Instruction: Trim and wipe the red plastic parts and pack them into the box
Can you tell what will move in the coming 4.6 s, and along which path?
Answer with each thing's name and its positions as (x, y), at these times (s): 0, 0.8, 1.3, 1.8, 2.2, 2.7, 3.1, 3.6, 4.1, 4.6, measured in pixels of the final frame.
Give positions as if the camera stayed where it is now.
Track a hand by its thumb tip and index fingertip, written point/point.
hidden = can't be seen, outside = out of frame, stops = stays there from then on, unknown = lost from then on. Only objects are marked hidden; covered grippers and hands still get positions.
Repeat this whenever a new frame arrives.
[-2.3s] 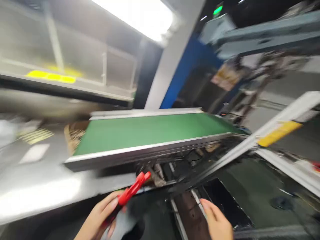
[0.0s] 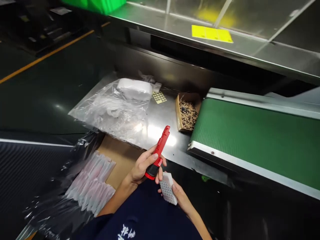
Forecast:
red plastic housing with black grip: (158, 153) (203, 188) (203, 192) (205, 195) (207, 198) (205, 196) (201, 196) (187, 187) (163, 170) (136, 161)
white sponge block: (168, 188) (234, 176) (226, 189) (234, 193) (237, 194) (234, 195) (248, 177) (229, 168) (187, 159) (165, 127)
left hand: (159, 154)/(166, 149) (212, 196)/(201, 165) (212, 201)/(199, 167) (207, 194)/(201, 170) (210, 195)/(203, 171) (205, 190)/(206, 174) (201, 190)/(207, 178) (185, 180)/(191, 168) (160, 163)/(171, 156) (131, 155)/(144, 145)
right hand: (172, 186)/(162, 172) (226, 182)/(229, 173) (223, 197)/(223, 187) (227, 208)/(225, 199) (226, 206)/(230, 200) (229, 208)/(228, 199) (242, 184)/(241, 172) (222, 176)/(221, 165) (186, 166)/(183, 158) (163, 129)/(169, 124)

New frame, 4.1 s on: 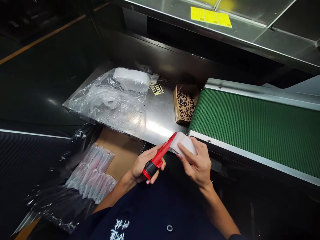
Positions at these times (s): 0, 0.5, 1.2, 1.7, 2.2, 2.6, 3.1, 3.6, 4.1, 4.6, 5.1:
red plastic housing with black grip: (159, 156) (134, 148) (161, 150) (181, 162) (184, 168) (172, 167) (156, 156) (118, 153) (121, 134) (131, 136) (146, 141)
white sponge block: (182, 145) (163, 118) (165, 113) (165, 113) (165, 113) (165, 113) (165, 113) (162, 113) (132, 122) (144, 125) (167, 127)
left hand: (157, 149)/(168, 143) (129, 143)/(141, 133) (158, 146)/(164, 137) (182, 159)/(190, 159) (187, 170)/(186, 156) (175, 169)/(174, 152) (157, 158)/(158, 148) (114, 151)/(118, 140) (115, 133)/(124, 125) (125, 133)/(135, 126) (143, 149)/(146, 135)
right hand: (182, 152)/(179, 143) (160, 120)/(166, 116) (172, 153)/(169, 154) (193, 180)/(190, 174) (192, 191)/(190, 177) (186, 176)/(182, 167) (168, 162)/(165, 153) (161, 117)/(161, 108) (133, 135)/(129, 127) (146, 133)/(144, 126) (166, 136)/(164, 125)

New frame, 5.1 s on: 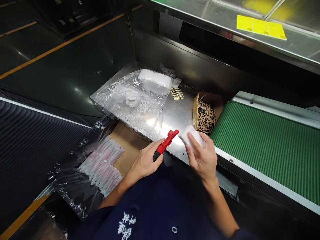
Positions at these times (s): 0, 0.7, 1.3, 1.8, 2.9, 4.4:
red plastic housing with black grip: (165, 146) (166, 151) (158, 148) (139, 143) (200, 210) (172, 187)
white sponge block: (191, 137) (192, 136) (185, 129) (176, 110) (186, 114) (186, 114)
left hand: (161, 154)/(166, 140) (162, 158)/(166, 147) (155, 154)/(159, 144) (141, 148)/(141, 141) (217, 231)/(201, 199) (181, 191)/(171, 174)
right hand: (187, 146)/(187, 134) (184, 145)/(182, 135) (179, 134)/(179, 127) (171, 118)/(176, 114) (212, 228)/(206, 216) (230, 159)/(233, 145)

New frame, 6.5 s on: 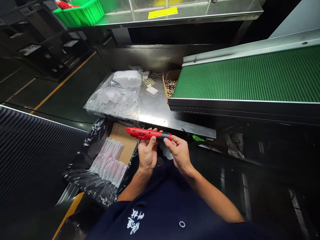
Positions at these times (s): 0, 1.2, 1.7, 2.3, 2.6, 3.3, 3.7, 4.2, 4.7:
red plastic housing with black grip: (149, 135) (151, 137) (150, 134) (154, 134) (150, 139) (147, 134) (159, 142) (160, 142) (154, 129)
left hand: (156, 137)/(151, 130) (162, 140)/(155, 132) (158, 138)/(152, 129) (162, 137)/(156, 129) (164, 141)/(155, 133) (156, 139)/(147, 127) (160, 144)/(160, 125) (160, 135)/(170, 141) (155, 124)/(161, 122)
right hand: (163, 139)/(161, 138) (168, 140)/(166, 142) (166, 141)/(171, 148) (170, 138)/(170, 144) (167, 139)/(167, 142) (177, 137)/(178, 139) (178, 143)/(181, 148) (176, 136)/(179, 140) (167, 125)/(170, 130)

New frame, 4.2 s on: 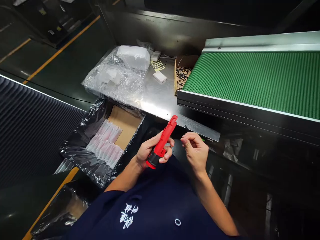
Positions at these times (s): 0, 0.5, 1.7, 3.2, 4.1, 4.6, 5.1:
red plastic housing with black grip: (162, 143) (157, 125) (139, 90) (132, 78) (132, 80) (146, 99) (148, 101)
left hand: (164, 135)/(173, 143) (158, 120)/(166, 119) (136, 93)/(139, 85) (133, 69)/(141, 69) (131, 71)/(141, 74) (116, 84)/(118, 86) (108, 90)/(111, 92)
right hand: (181, 138)/(182, 142) (172, 123)/(174, 128) (137, 92)/(141, 90) (131, 84)/(133, 67) (130, 88)/(137, 76) (139, 94)/(144, 100) (143, 97)/(145, 105)

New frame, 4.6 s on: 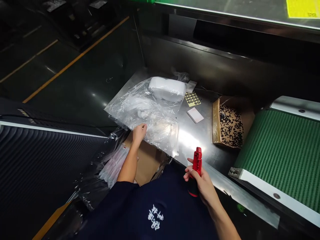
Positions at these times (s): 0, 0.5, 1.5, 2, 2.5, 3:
red plastic housing with black grip: (195, 171) (200, 178) outside outside outside outside
white foam sleeve: hidden (133, 125) outside outside outside outside
left hand: (149, 127)/(151, 129) (138, 130)/(140, 131) (224, 239)/(218, 229) unknown
right hand: (189, 167)/(186, 160) (197, 175)/(190, 174) outside outside outside outside

